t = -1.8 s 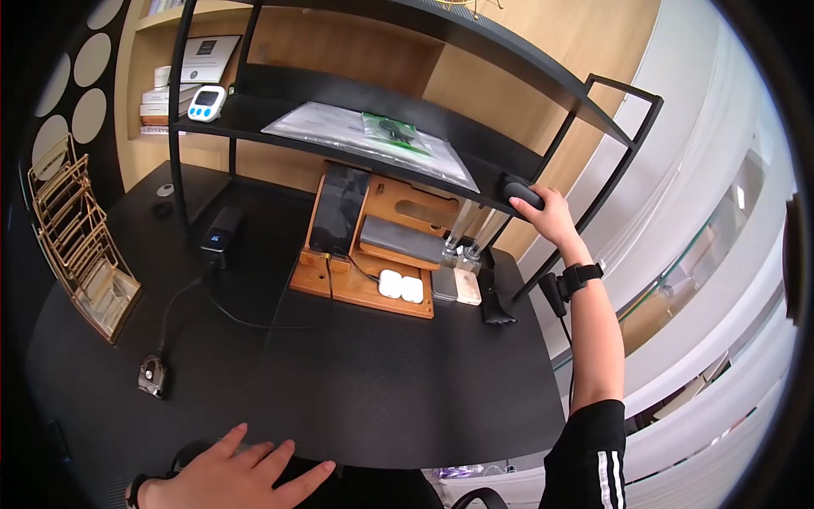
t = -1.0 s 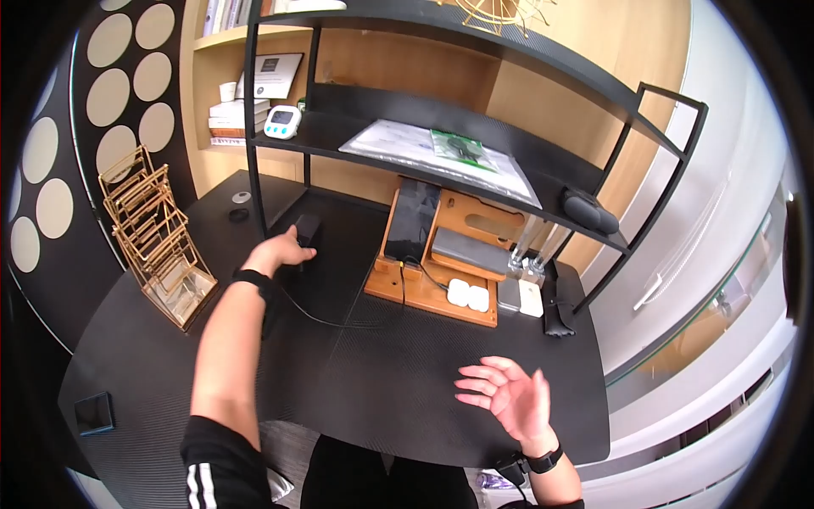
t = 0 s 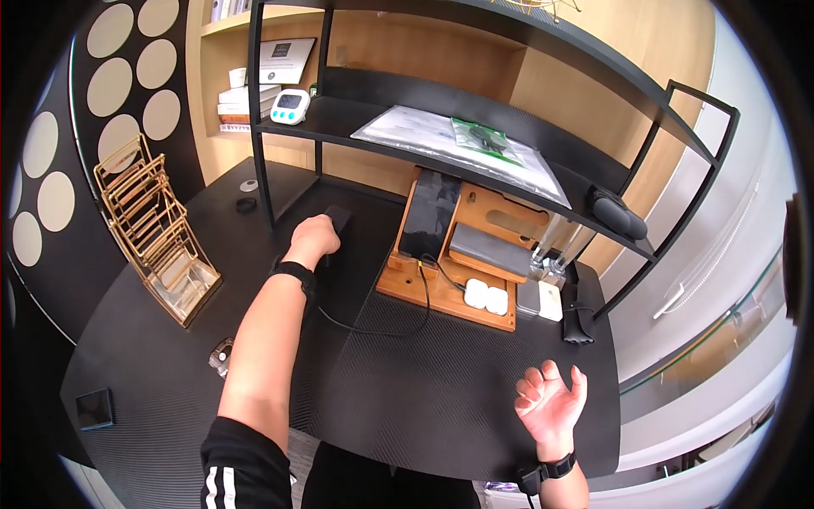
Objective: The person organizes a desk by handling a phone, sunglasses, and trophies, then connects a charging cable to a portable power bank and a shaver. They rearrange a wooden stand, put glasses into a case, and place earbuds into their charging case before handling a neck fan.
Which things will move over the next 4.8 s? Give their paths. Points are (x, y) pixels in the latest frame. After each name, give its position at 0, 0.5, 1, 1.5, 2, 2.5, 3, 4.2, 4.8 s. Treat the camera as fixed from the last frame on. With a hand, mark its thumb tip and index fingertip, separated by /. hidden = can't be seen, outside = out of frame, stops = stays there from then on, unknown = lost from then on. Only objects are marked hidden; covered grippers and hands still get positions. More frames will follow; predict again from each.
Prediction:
gold wire rack ornament: (155, 229) (155, 229) (155, 229) (155, 229) (155, 229) (156, 230) (167, 213) stops
small metallic shaver: (221, 358) (221, 358) (221, 358) (221, 358) (221, 358) (221, 358) (221, 358) (230, 356) (242, 364)
right hand: (577, 366)/(552, 370) (573, 372)/(549, 379) (574, 380)/(545, 391) (577, 378)/(547, 389) (584, 395)/(554, 412) (573, 393)/(545, 409) (567, 393)/(539, 406) (312, 318)/(324, 301) (304, 240)/(331, 201)

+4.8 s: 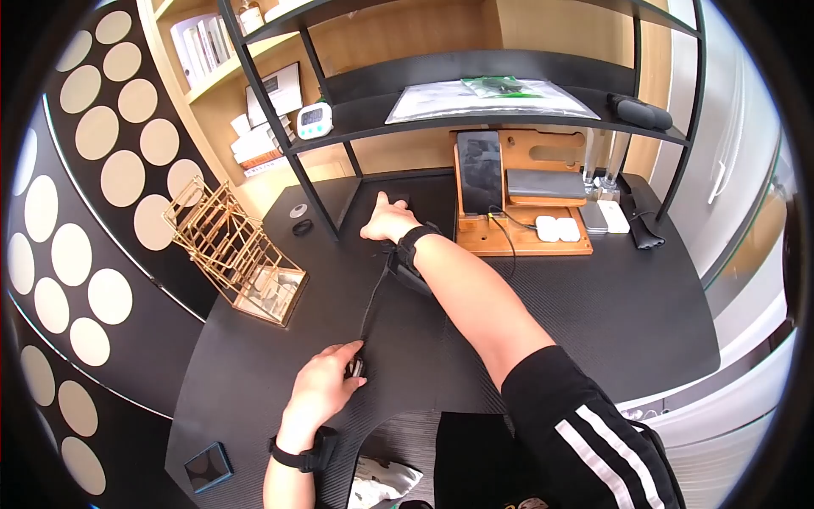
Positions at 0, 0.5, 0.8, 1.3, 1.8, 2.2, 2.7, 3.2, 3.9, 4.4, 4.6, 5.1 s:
left hand: (363, 382)/(359, 346) (366, 379)/(363, 347) (370, 380)/(367, 350) (393, 383)/(349, 305) (629, 407)/(658, 355) (667, 339)/(701, 340) outside outside outside outside unknown
right hand: (373, 233)/(385, 191) (389, 243)/(384, 207) (388, 245)/(387, 206) (434, 318)/(423, 252) (599, 397)/(595, 330) (634, 322)/(625, 293) outside outside unknown

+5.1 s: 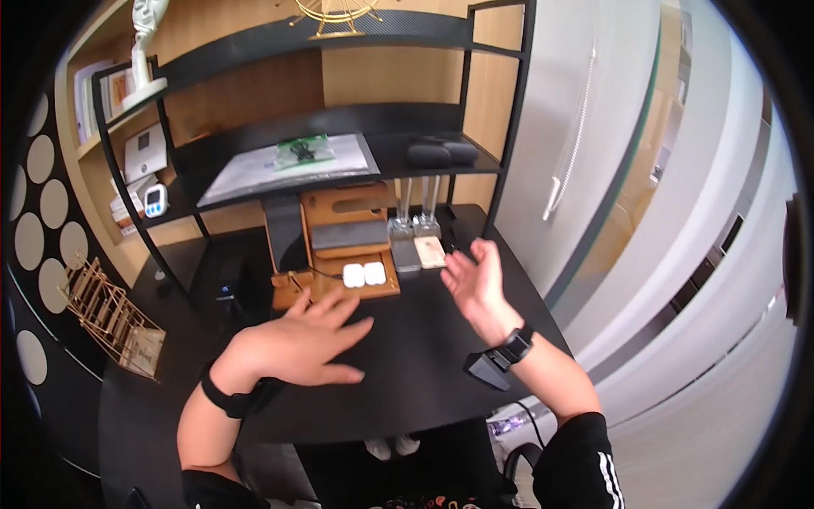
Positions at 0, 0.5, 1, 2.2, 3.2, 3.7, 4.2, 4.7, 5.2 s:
black leather glasses case: (455, 234) (455, 234) (455, 234) (455, 234) (454, 243) (458, 244) (436, 256) (391, 287) (399, 292)
left hand: (354, 378)/(365, 319) (373, 415)/(373, 362) (367, 426)/(383, 353) (386, 284)/(401, 270) (388, 290)/(406, 297) (390, 290)/(405, 298) (385, 286)/(402, 292) (385, 284)/(394, 282) (391, 285)/(409, 288)
right hand: (478, 238)/(468, 242) (452, 300)/(455, 305) (440, 302)/(446, 303) (423, 292)/(426, 298) (462, 264)/(473, 234) (468, 255)/(477, 234) (457, 256)/(452, 233) (403, 297)/(405, 265) (401, 310)/(395, 274)

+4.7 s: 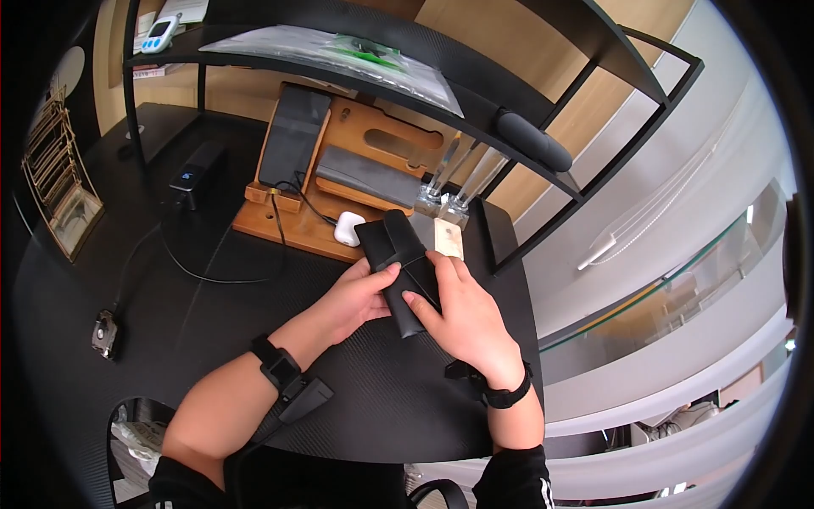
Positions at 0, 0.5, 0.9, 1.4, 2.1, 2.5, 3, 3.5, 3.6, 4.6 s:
black leather glasses case: (401, 270) (407, 281) (402, 275) (401, 278) (397, 279) (400, 288) (391, 271) (373, 264) (370, 262) (399, 360)
black round-frame glasses: hidden hidden hidden hidden hidden hidden hidden (368, 284) (372, 284) (505, 229)
left hand: (395, 263)/(403, 263) (404, 269)/(417, 278) (385, 250)/(427, 263) (397, 268)/(424, 283) (392, 266)/(413, 275) (369, 239)/(407, 259) (337, 228)/(387, 240) (298, 225)/(378, 229) (299, 226)/(381, 229) (418, 314)/(413, 304)
right hand: (415, 295)/(434, 251) (402, 307)/(415, 256) (396, 301)/(415, 266) (399, 303)/(420, 287) (419, 300)/(425, 287) (434, 268)/(463, 217) (450, 280)/(435, 258) (406, 317)/(417, 306) (403, 312)/(413, 305) (519, 239)/(503, 254)

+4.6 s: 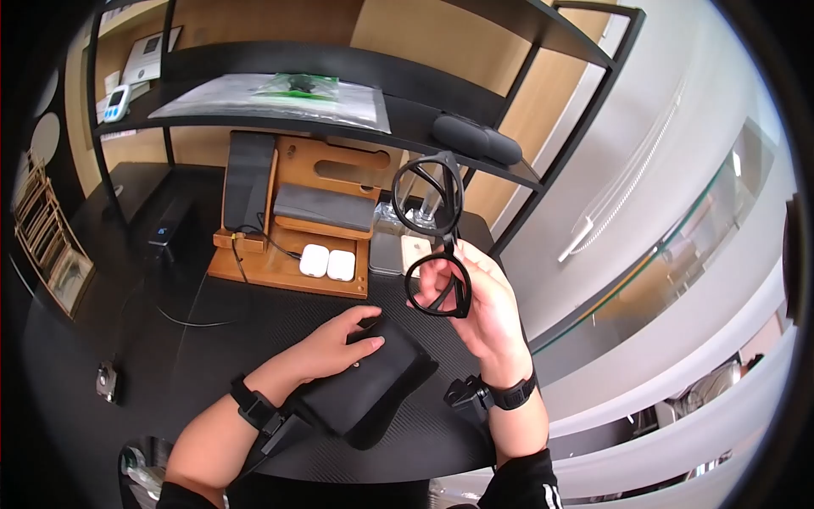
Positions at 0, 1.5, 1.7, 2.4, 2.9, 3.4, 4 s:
black round-frame glasses: (434, 238) (388, 322) (390, 330) (367, 305) (354, 292) (348, 292) (402, 307)
left hand: (382, 334)/(381, 326) (364, 314)/(370, 282) (364, 339)/(374, 322) (328, 291)/(323, 283) (311, 263)/(306, 255) (303, 256)/(323, 249) (342, 280)/(361, 293)
right hand: (457, 245)/(441, 263) (411, 293)/(415, 275) (405, 301)/(407, 290) (413, 289)/(404, 241) (411, 273)/(397, 257) (397, 288)/(394, 255) (439, 294)/(460, 297)

